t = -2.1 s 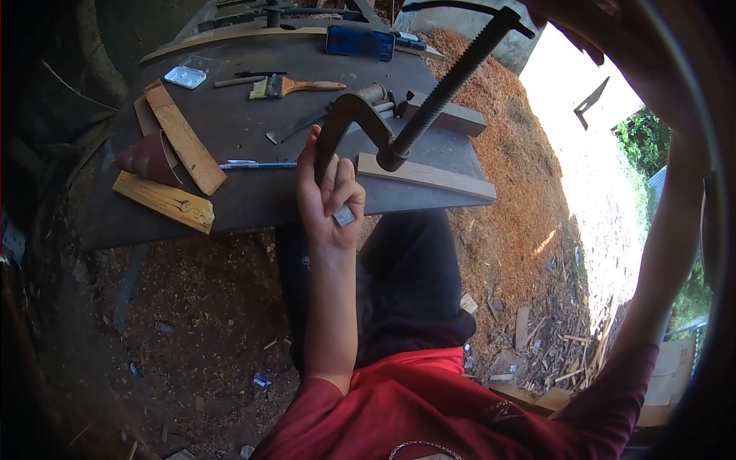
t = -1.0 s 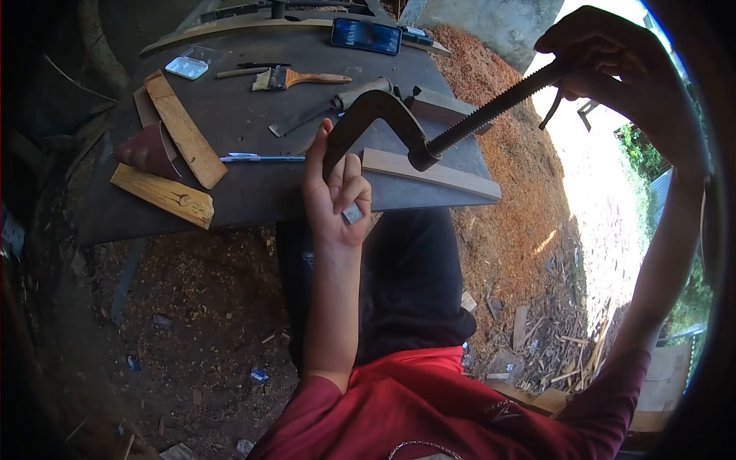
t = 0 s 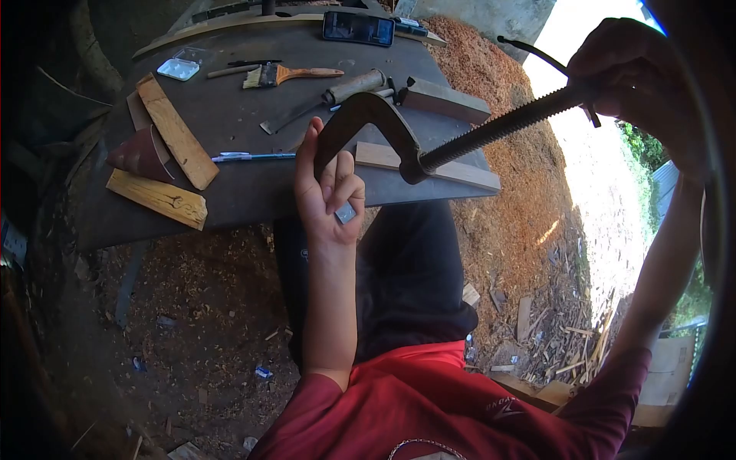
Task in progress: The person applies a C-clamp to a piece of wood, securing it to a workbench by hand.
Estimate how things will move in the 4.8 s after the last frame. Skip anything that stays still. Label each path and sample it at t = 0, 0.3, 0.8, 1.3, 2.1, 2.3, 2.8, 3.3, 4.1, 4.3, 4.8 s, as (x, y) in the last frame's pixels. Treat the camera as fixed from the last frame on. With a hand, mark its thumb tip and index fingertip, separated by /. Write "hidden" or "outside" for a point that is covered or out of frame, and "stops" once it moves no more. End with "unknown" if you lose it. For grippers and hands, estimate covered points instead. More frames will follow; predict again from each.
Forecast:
metal C-clamp: (409, 155) (403, 153) (397, 160) (383, 142) (385, 147) (384, 142) (388, 145) (394, 146) (395, 143) (397, 152) (400, 151)
left hand: (303, 134)/(318, 117) (303, 133)/(316, 115) (301, 136)/(312, 120) (290, 137)/(299, 121) (285, 142)/(295, 126) (285, 142)/(293, 125) (288, 141)/(297, 121) (289, 140)/(300, 122) (291, 140)/(300, 123) (292, 138)/(303, 124) (295, 138)/(308, 121)
right hand: (576, 65)/(549, 11) (591, 63)/(566, 6) (598, 61)/outside (591, 68)/(564, 4) (584, 84)/(551, 3) (568, 65)/(551, 4) (575, 96)/(558, 16) (583, 63)/outside (584, 71)/(549, 24) (581, 65)/(546, 23) (585, 77)/(554, 47)

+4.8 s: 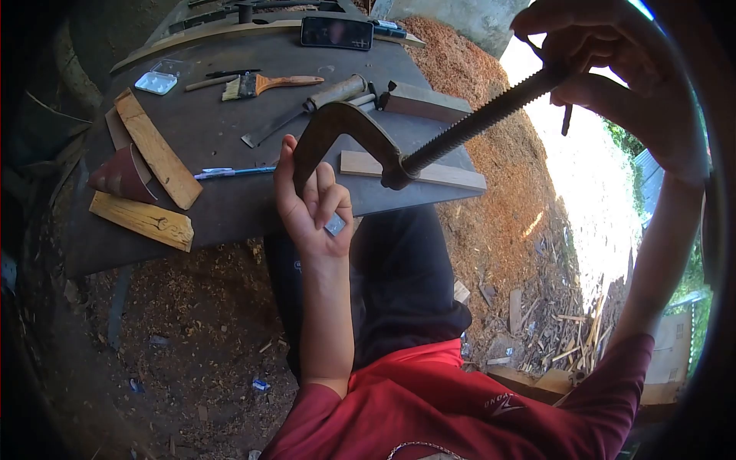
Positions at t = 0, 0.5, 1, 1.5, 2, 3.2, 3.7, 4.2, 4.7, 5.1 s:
metal C-clamp: (391, 163) (427, 168) (472, 182) (482, 181) (476, 185) (466, 193) (482, 185) (478, 183) stops
left hand: (279, 153)/(292, 134) (304, 144)/(315, 130) (423, 147)/(400, 150) (490, 162)/(458, 148) (485, 167)/(460, 157) (487, 173)/(462, 164) (486, 169)/(459, 163) (486, 168)/(458, 158) (488, 168)/(456, 156) (482, 160)/(457, 156)
right hand: (582, 85)/(546, 52) (554, 181)/(552, 102) (548, 175)/(538, 199) (528, 195)/(522, 216) (529, 197)/(503, 191) (495, 230)/(490, 231) (543, 240)/(518, 227) (538, 220)/(520, 214) (538, 206)/(523, 201) (528, 186)/(514, 186)

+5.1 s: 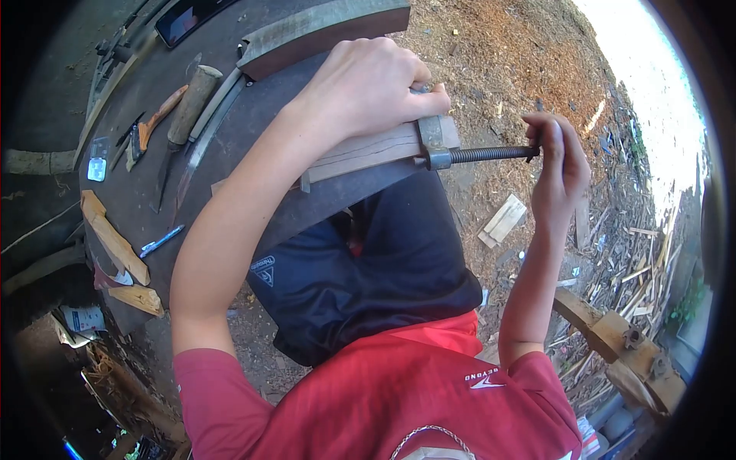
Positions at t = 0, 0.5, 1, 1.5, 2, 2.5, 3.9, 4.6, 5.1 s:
left hand: (441, 89)/(392, 94) (436, 92)/(389, 94) (438, 92)/(401, 91) (440, 95)/(401, 92) (444, 98)/(406, 96) (444, 100)/(423, 95) (436, 107)/(424, 101) stops
right hand: (551, 124)/(524, 121) (543, 190)/(516, 203) (559, 116)/(533, 127) (542, 150)/(520, 104) (544, 159)/(503, 186) (562, 196)/(542, 197) (539, 137)/(499, 141) (590, 184)/(543, 170) (539, 138)/(494, 133)

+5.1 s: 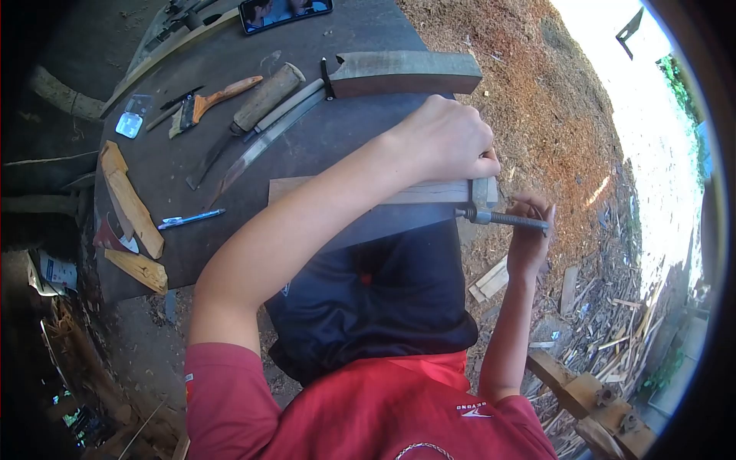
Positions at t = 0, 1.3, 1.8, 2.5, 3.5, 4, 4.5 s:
right hand: (555, 205)/(520, 196) (536, 222)/(508, 215) (591, 251)/(552, 221) (581, 279)/(542, 257) (567, 205)/(523, 189) (579, 240)/(541, 217) (591, 255)/(542, 230)

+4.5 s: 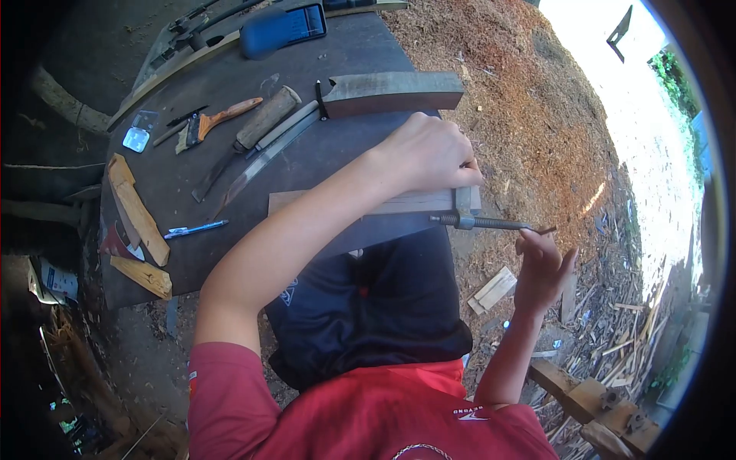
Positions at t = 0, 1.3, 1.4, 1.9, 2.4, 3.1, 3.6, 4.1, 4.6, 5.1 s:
right hand: (577, 254)/(527, 233) (567, 216)/(521, 195) (554, 210)/(511, 190) (565, 264)/(516, 248) (521, 232)/(483, 220) (572, 255)/(517, 245) (546, 203)/(506, 183) (572, 243)/(522, 217) (547, 254)/(499, 237) (524, 237)/(476, 239)

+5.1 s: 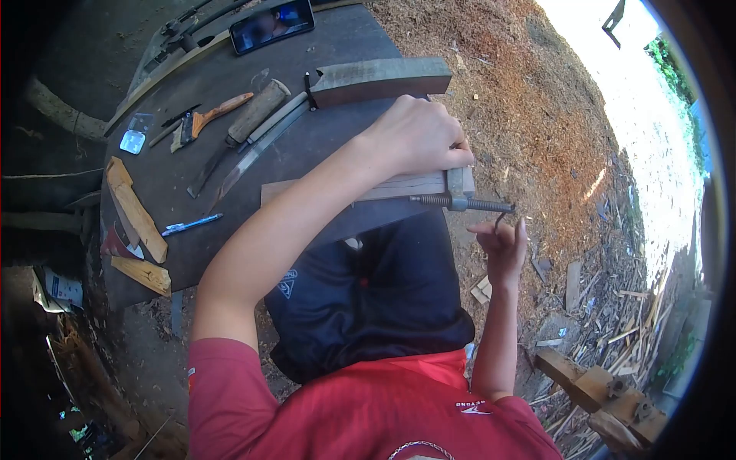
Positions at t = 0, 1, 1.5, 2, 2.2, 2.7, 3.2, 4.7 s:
right hand: (522, 220)/(473, 224) (540, 177)/(489, 166) (572, 182)/(511, 164) (579, 219)/(517, 189) (536, 199)/(481, 200) (540, 182)/(487, 177) (547, 174)/(487, 178) (521, 182)/(484, 166)

